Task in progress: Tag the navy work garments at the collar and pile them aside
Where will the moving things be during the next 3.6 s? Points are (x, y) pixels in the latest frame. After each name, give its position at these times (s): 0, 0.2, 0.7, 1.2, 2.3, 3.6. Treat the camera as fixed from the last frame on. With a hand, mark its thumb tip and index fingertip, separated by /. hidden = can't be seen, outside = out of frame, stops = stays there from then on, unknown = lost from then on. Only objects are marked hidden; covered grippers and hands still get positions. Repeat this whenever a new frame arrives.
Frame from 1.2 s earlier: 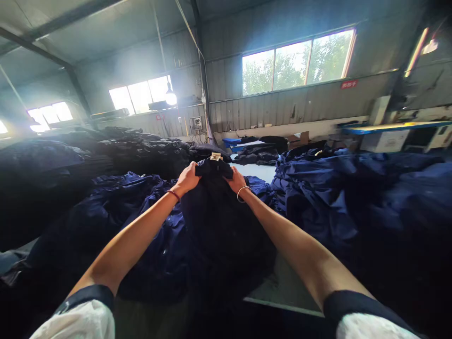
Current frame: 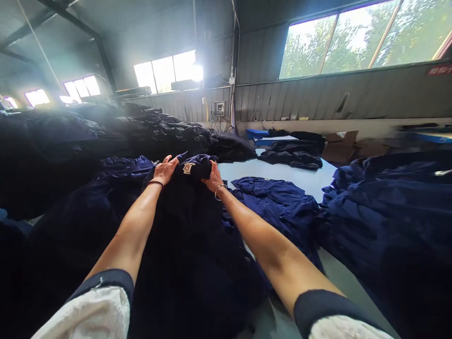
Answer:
navy work garment: (198, 240) (196, 238) (198, 240) (201, 236) (176, 226) (176, 226)
navy work garment: (279, 215) (279, 215) (279, 215) (279, 215) (277, 233) (279, 243)
left hand: (173, 168)/(180, 164) (178, 174)/(186, 169) (181, 188)/(187, 180) (195, 184)/(200, 180) unknown

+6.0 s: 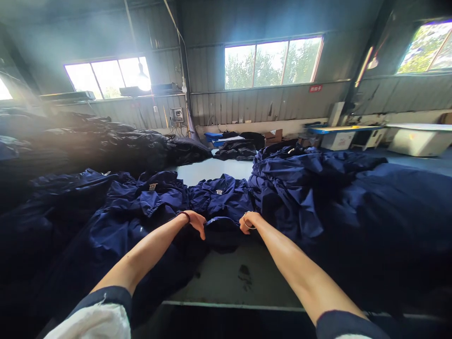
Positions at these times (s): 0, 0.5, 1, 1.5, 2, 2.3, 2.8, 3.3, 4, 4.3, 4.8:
navy work garment: (222, 217) (222, 216) (221, 218) (221, 226) (221, 227) (222, 231) stops
right hand: (246, 233)/(243, 230) (230, 204)/(227, 202) (222, 197)/(222, 192) (224, 204)/(222, 200) (225, 193)/(223, 194) (225, 196)/(224, 196) (225, 201)/(224, 200) (226, 197)/(224, 197) (224, 196)/(222, 197) stops

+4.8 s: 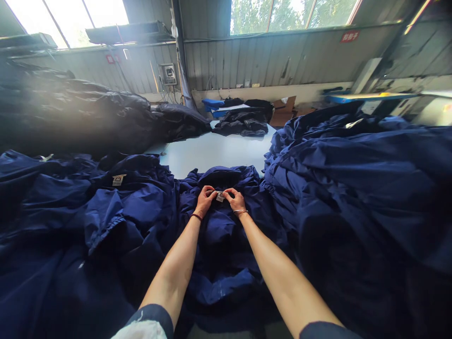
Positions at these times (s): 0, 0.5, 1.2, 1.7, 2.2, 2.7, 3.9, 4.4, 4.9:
left hand: (218, 192)/(216, 192) (219, 194)/(219, 196) (218, 193)/(219, 197) (218, 193)/(219, 197) (217, 192)/(219, 198) (215, 189)/(219, 196) (204, 202)/(198, 181) (201, 202)/(201, 198) (203, 198)/(205, 198)
right hand: (223, 192)/(224, 194) (225, 190)/(224, 194) (223, 192)/(224, 194) (227, 189)/(224, 196) (223, 191)/(223, 196) (223, 194)/(223, 194) (223, 199)/(231, 178) (231, 198)/(229, 194) (235, 199)/(230, 196)

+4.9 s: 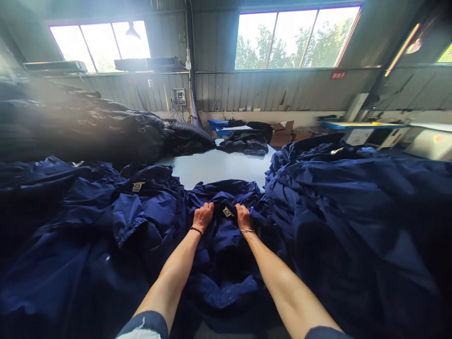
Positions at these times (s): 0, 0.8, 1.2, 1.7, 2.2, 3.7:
navy work garment: (223, 252) (226, 280) outside hidden outside (136, 249)
left hand: (210, 208)/(211, 208) (216, 198)/(211, 192) (193, 188)/(186, 180) (96, 175)/(86, 168) (27, 169)/(18, 155) (112, 184)/(120, 174)
right hand: (239, 211)/(234, 208) (243, 199)/(243, 197) (227, 191)/(229, 185) (155, 177)/(161, 171) (81, 181)/(96, 170) (152, 194)/(154, 173)

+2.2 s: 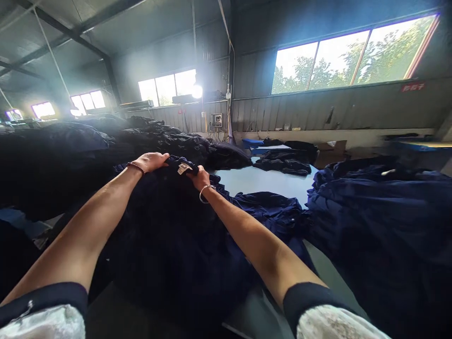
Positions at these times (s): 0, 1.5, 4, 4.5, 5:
navy work garment: (180, 235) (200, 229) (191, 220) stops
navy work garment: (268, 218) (268, 218) (269, 241) (268, 235) (271, 215)
left hand: (168, 166)/(165, 159) (182, 183)/(186, 177) (258, 220)/(255, 222) (257, 192)/(257, 194) (264, 172)/(260, 172)
right hand: (187, 175)/(193, 170) (206, 195)/(208, 180) (276, 231)/(270, 217) (276, 195)/(273, 193) (284, 175)/(280, 172)

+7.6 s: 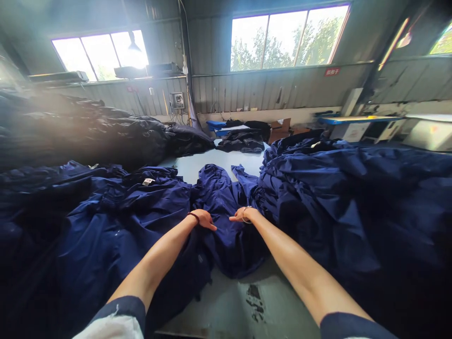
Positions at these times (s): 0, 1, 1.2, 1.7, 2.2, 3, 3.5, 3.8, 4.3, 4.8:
navy work garment: (226, 223) (222, 239) (223, 238) (218, 233) (227, 243) (226, 238) (234, 242) (236, 244) (229, 243) (227, 243)
left hand: (217, 233)/(213, 227) (202, 219)/(205, 208) (203, 215)/(205, 208) (201, 200)/(207, 198) (211, 208)/(205, 214) (232, 224)/(233, 214) (225, 188)/(219, 168) (215, 190)/(218, 184) (216, 198)/(209, 202) (219, 205)/(217, 198)
right hand: (230, 223)/(234, 223) (219, 218)/(223, 211) (223, 202)/(224, 200) (229, 189)/(223, 187) (239, 213)/(236, 216) (243, 182)/(242, 182) (234, 173)/(228, 172) (230, 187)/(225, 190) (227, 193)/(224, 194) (222, 203)/(224, 195)

